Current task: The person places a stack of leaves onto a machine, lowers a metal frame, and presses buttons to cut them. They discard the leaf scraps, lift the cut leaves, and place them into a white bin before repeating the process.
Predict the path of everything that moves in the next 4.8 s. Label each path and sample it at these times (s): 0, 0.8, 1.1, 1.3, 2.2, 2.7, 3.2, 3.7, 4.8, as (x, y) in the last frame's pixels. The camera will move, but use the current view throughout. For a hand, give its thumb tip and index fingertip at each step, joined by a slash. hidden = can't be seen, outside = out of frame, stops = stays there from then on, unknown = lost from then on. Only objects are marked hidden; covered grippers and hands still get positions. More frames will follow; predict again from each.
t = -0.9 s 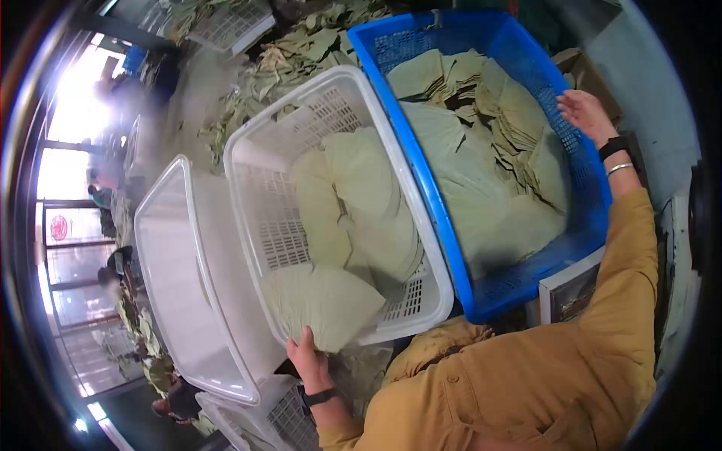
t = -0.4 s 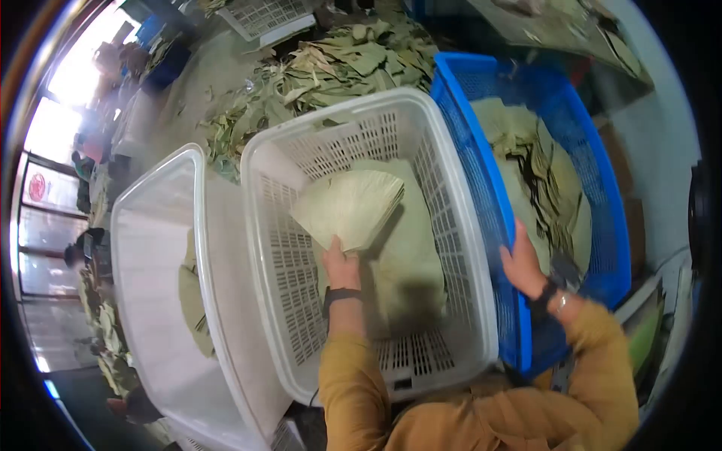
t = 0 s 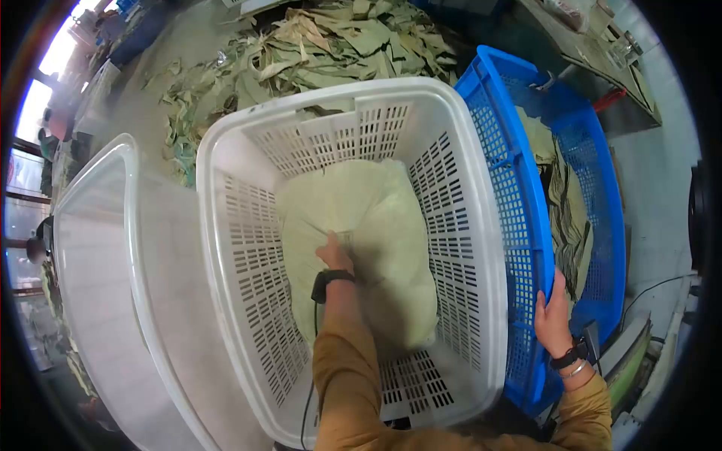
left hand: (331, 235)/(332, 240) outside outside outside outside outside unknown
right hand: (544, 294)/(553, 265) (537, 265)/(552, 244) outside outside outside outside unknown

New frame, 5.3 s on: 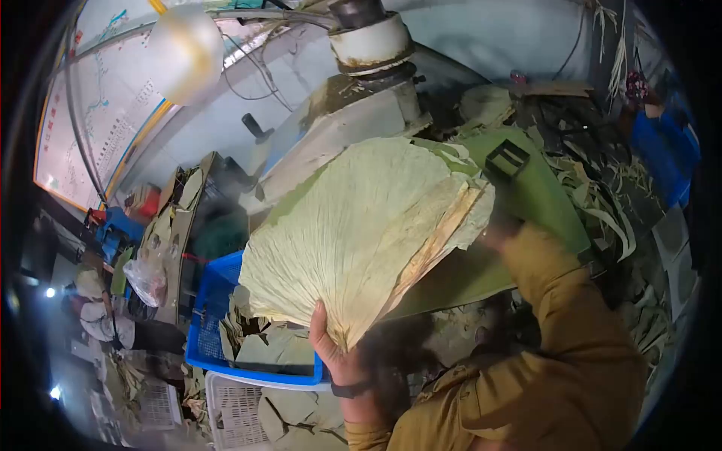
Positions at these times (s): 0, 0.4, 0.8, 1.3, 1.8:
stack of large uncut leaves: (361, 231) (392, 247) (395, 254) (392, 257) (404, 254)
fan-shaped metal cutting frame: (506, 288) (524, 299) (443, 240) (397, 240) (405, 241)
left hand: (313, 305)/(324, 282) (379, 281)/(385, 275) (409, 282)/(409, 276) (403, 279)/(406, 276) (416, 319)/(406, 305)
right hand: (430, 217)/(422, 191) (551, 297)/(549, 283) (475, 241)/(447, 213) (418, 232)/(394, 221) (425, 236)/(400, 226)

